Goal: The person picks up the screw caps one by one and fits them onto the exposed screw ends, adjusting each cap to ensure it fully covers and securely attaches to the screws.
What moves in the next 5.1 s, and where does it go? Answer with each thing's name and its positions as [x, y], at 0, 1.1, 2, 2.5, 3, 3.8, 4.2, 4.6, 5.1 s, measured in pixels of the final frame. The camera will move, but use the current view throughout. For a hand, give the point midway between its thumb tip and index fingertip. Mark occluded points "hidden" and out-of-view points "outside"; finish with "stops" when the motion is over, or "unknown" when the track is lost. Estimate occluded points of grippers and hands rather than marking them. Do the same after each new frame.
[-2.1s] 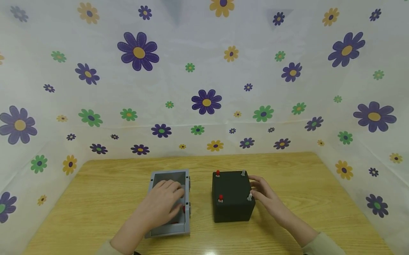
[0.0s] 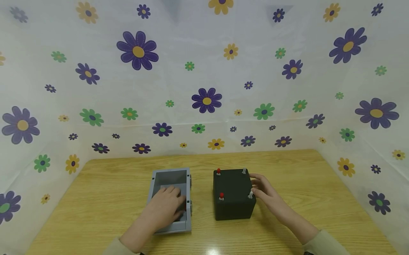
left hand: [179, 201] [178, 201] [177, 201] [176, 201] [177, 200] [177, 197] [176, 195] [174, 193] [175, 189]

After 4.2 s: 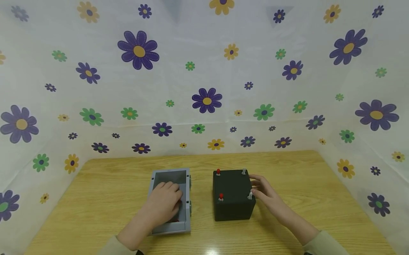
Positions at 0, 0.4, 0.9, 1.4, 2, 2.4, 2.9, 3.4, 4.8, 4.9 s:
small red screw cap: hidden [178, 200] [179, 195] [181, 191] [184, 189] [186, 186] [189, 183] [193, 182] [205, 179] [206, 179]
left hand: [176, 195] [174, 193] [174, 189] [176, 186] [180, 182] [182, 180] [184, 178] [188, 177] [198, 175] [199, 175]

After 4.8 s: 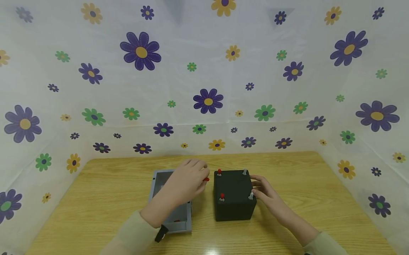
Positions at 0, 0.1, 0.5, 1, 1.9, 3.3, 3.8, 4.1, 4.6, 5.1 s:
small red screw cap: [206, 179] [208, 179] [212, 178] [218, 178] [227, 176] [236, 172] [241, 171] [243, 170] [246, 169] [250, 168]
left hand: [199, 175] [200, 175] [206, 172] [210, 173] [219, 172] [228, 168] [232, 167] [234, 167] [237, 165] [241, 165]

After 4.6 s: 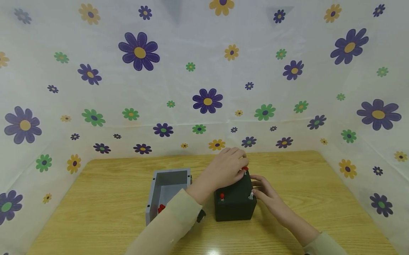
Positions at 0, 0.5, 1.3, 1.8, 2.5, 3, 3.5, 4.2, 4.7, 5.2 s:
left hand: [237, 165] [241, 165] [241, 165] [240, 165] [238, 165] [237, 167] [236, 167] [232, 166] [228, 165] [225, 167]

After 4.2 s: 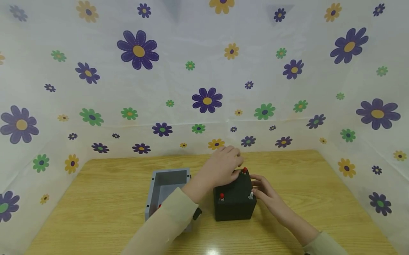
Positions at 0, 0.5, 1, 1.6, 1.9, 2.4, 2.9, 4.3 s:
left hand: [231, 166] [228, 165] [224, 166] [217, 167] [213, 168] [207, 169] [202, 171] [188, 173]

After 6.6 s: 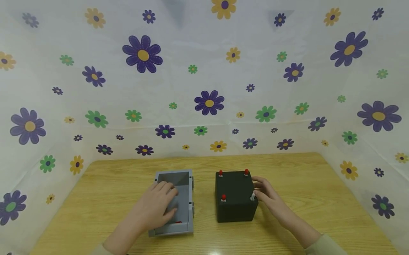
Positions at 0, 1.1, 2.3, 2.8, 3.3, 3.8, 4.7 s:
left hand: [173, 196] [166, 200] [165, 199] [163, 199] [162, 199] [168, 197] [168, 198]

